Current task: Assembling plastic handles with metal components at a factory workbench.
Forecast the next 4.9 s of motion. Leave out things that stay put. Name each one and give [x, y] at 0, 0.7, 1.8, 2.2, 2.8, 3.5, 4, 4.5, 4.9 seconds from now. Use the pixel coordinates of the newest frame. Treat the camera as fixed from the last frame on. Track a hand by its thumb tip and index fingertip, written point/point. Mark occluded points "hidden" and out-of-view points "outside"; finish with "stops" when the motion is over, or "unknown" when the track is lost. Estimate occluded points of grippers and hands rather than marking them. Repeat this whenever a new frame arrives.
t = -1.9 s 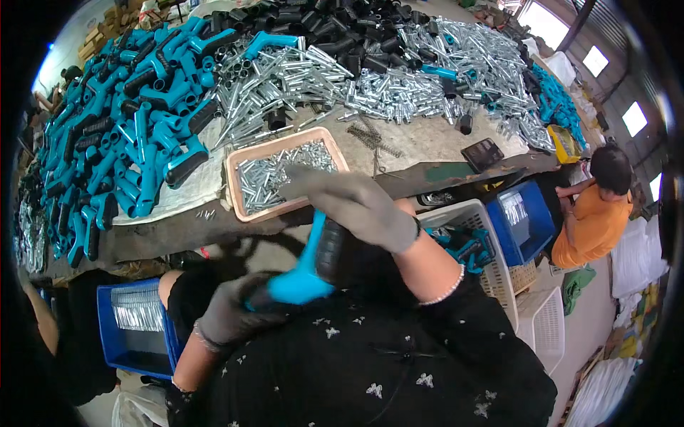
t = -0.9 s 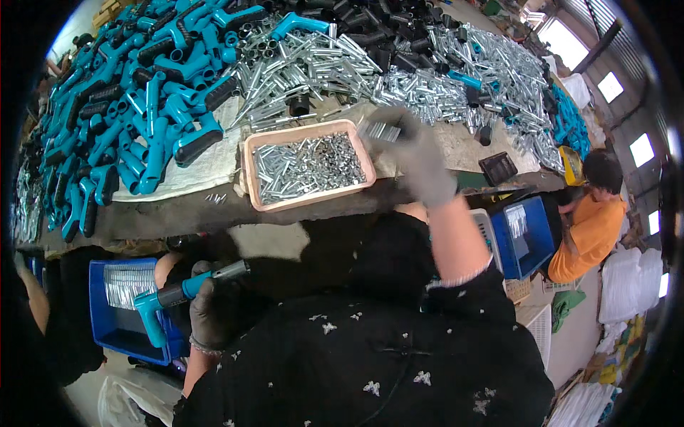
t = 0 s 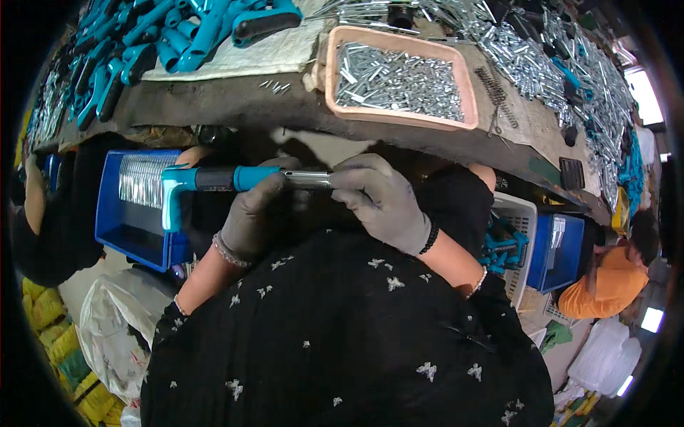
teal and black pistol-grip tool: [214, 179] [206, 198] [214, 198] [215, 197] [361, 199] [361, 187] hidden hidden hidden
short silver metal tube: [331, 180] [339, 189] [338, 195] [340, 199] hidden hidden hidden hidden hidden
left hand: [277, 182]/[294, 166] [270, 199]/[285, 175] [280, 199]/[293, 177] [281, 196]/[296, 179] [305, 195]/[314, 182] [300, 164]/[293, 147] [342, 197]/[341, 194] [355, 176]/[359, 176] [356, 189]/[358, 180]
right hand: [340, 190]/[339, 176] [332, 194]/[324, 175] [340, 196]/[341, 196] [325, 206]/[339, 186] [398, 217]/[395, 185] [373, 186]/[379, 181] [348, 196]/[353, 191] [360, 198]/[360, 192] [363, 202]/[366, 192]

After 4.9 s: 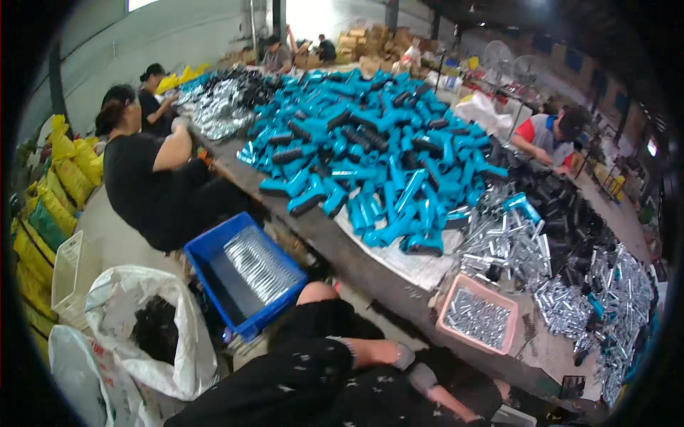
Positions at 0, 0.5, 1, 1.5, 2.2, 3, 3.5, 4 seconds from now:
teal and black pistol-grip tool: hidden [420, 417] outside [449, 392] [455, 376] [460, 374] outside hidden
left hand: [404, 371]/[408, 366] [374, 364]/[389, 359] [404, 383]/[420, 380] [412, 339]/[429, 331] [458, 307]/[480, 280] [436, 272]/[467, 275] [440, 348]/[454, 338] [404, 339]/[411, 338]
right hand: [403, 382]/[409, 376] outside outside outside/[442, 420] [435, 418]/[435, 395] [451, 417]/[448, 397] outside outside

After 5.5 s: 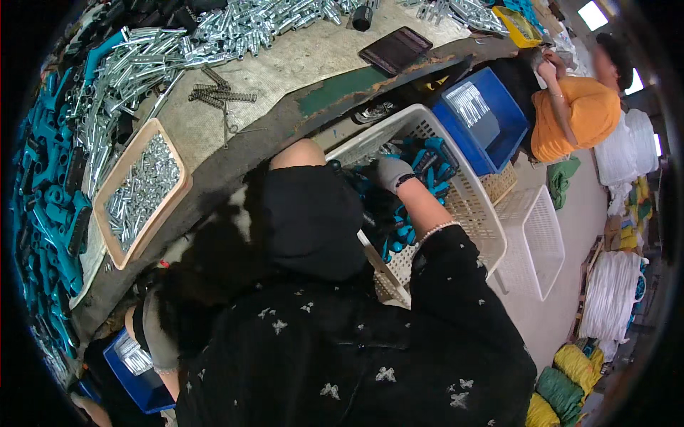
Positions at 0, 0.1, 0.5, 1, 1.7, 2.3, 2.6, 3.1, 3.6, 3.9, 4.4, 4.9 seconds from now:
silver metal sleeve: hidden hidden hidden hidden hidden hidden hidden hidden [172, 87] [219, 74] [178, 126] [155, 307]
left hand: [160, 296]/[162, 288] [157, 302]/[158, 291] [155, 305]/[166, 289] [187, 284]/[187, 269] [184, 291]/[180, 269] [180, 294]/[176, 276] [170, 296]/[172, 282] [146, 306]/[147, 288] [89, 227]/[88, 213] [84, 151]/[86, 139] [69, 158]/[65, 141] [163, 309]/[133, 272]
right hand: [372, 173]/[373, 168] [375, 171]/[381, 167] [369, 171]/[372, 166] [403, 164]/[401, 161] [409, 146]/[407, 130] [379, 165]/[384, 156] [356, 146]/[361, 136] [210, 128]/[200, 124] [192, 76]/[183, 69] [225, 93]/[230, 78] [201, 146]/[199, 124] [158, 306]/[149, 304]

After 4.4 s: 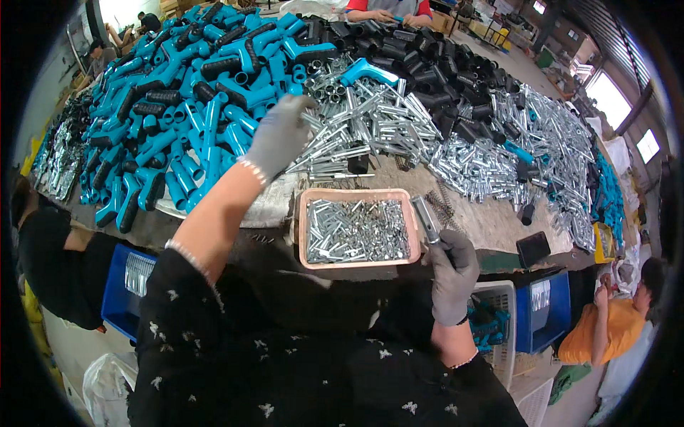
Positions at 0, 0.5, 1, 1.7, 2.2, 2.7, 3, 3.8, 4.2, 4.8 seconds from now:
silver metal sleeve: [425, 220] [314, 316] [308, 314] [301, 312] [304, 325] hidden hidden hidden hidden [309, 321]
slotted silver metal barrel: hidden hidden hidden hidden hidden hidden hidden hidden [180, 302] [285, 300]
left hand: [302, 124]/[310, 108] [296, 314]/[315, 277] [284, 309]/[267, 257] [273, 313]/[278, 300] [278, 328]/[284, 317] [166, 289]/[167, 283] [175, 290]/[174, 289] [187, 291]/[186, 289] [177, 290]/[177, 291] [288, 335]/[290, 320]
right hand: [433, 247]/[440, 233] [340, 323]/[331, 316] [279, 300]/[270, 277] [383, 179]/[392, 159] [321, 333]/[317, 316] [300, 313]/[292, 289] [324, 308]/[317, 296] [335, 301]/[331, 294] [325, 309]/[321, 301] [305, 331]/[301, 316]

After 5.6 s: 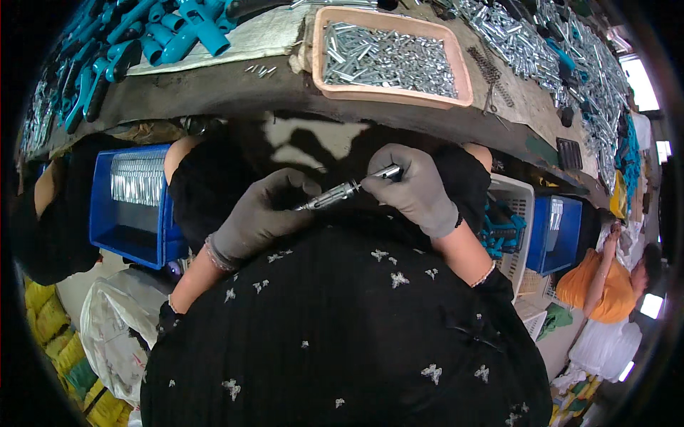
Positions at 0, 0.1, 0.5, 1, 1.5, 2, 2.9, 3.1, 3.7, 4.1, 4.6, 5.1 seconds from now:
silver metal sleeve: [385, 174] [382, 169] [361, 169] [336, 168] hidden hidden hidden hidden hidden hidden hidden hidden
slotted silver metal barrel: [331, 196] [328, 194] [318, 189] [306, 183] [241, 171] [235, 176] [269, 226] [279, 216] [275, 216] [304, 155] [293, 156] hidden
teal plastic tubular housing: [205, 31] [205, 31] [205, 31] [205, 31] [205, 31] [211, 45] [324, 201] [325, 198] [321, 196] [301, 161] [293, 161] [295, 172]
small silver metal pin: hidden hidden hidden hidden hidden hidden hidden hidden hidden hidden [329, 89] [291, 171]
left hand: [313, 217]/[315, 194] [311, 216]/[310, 192] [302, 209]/[297, 189] [294, 208]/[289, 187] [236, 200]/[235, 183] [225, 207]/[223, 189] [284, 205]/[289, 195] [285, 191]/[290, 180] [294, 184]/[305, 168] [284, 181]/[304, 161] [276, 181]/[295, 163] [288, 196]/[297, 175]
right hand: [365, 185]/[374, 179] [363, 183]/[372, 177] [349, 171]/[350, 176] [340, 155]/[337, 158] [224, 78]/[236, 51] [183, 24]/outside [341, 200]/[336, 182] [342, 196]/[335, 185] [335, 193]/[333, 181] [360, 58]/[368, 44] [350, 89]/[351, 79] [306, 161]/[306, 150]

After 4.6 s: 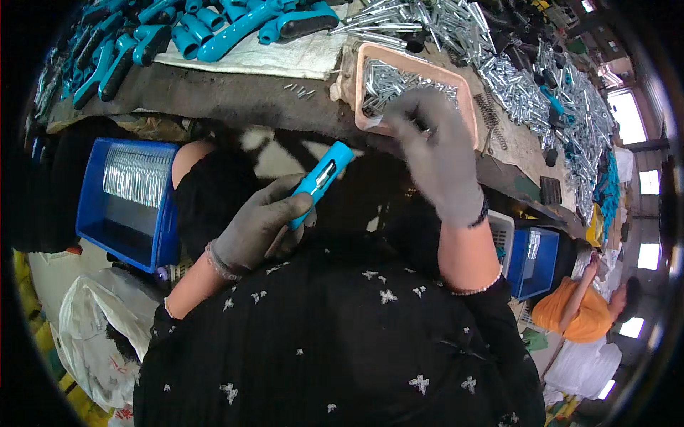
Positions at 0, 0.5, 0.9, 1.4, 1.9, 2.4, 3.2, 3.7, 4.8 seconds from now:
slotted silver metal barrel: [324, 177] hidden hidden hidden [300, 223] [320, 229] [305, 235] [297, 238] hidden
teal plastic tubular housing: [320, 181] [318, 192] [317, 198] [332, 176] [337, 146] [353, 150] [334, 173] [314, 166] [305, 177]
small silver metal pin: [373, 123] [325, 192] hidden hidden hidden hidden hidden hidden hidden
left hand: [310, 199]/[321, 184] [315, 215]/[320, 195] [315, 223]/[324, 195] [320, 205]/[332, 172] [329, 174]/[338, 139] [349, 180]/[355, 144] [330, 192]/[332, 167] [307, 156]/[325, 164] [269, 167]/[320, 188]
right hand: [392, 127]/[393, 117] [340, 185]/[344, 175] [339, 202]/[345, 188] [420, 106]/[418, 95] [434, 105]/[431, 101] [364, 175]/[367, 160] [338, 197]/[340, 190] [416, 111]/[422, 104] [315, 187]/[313, 179]

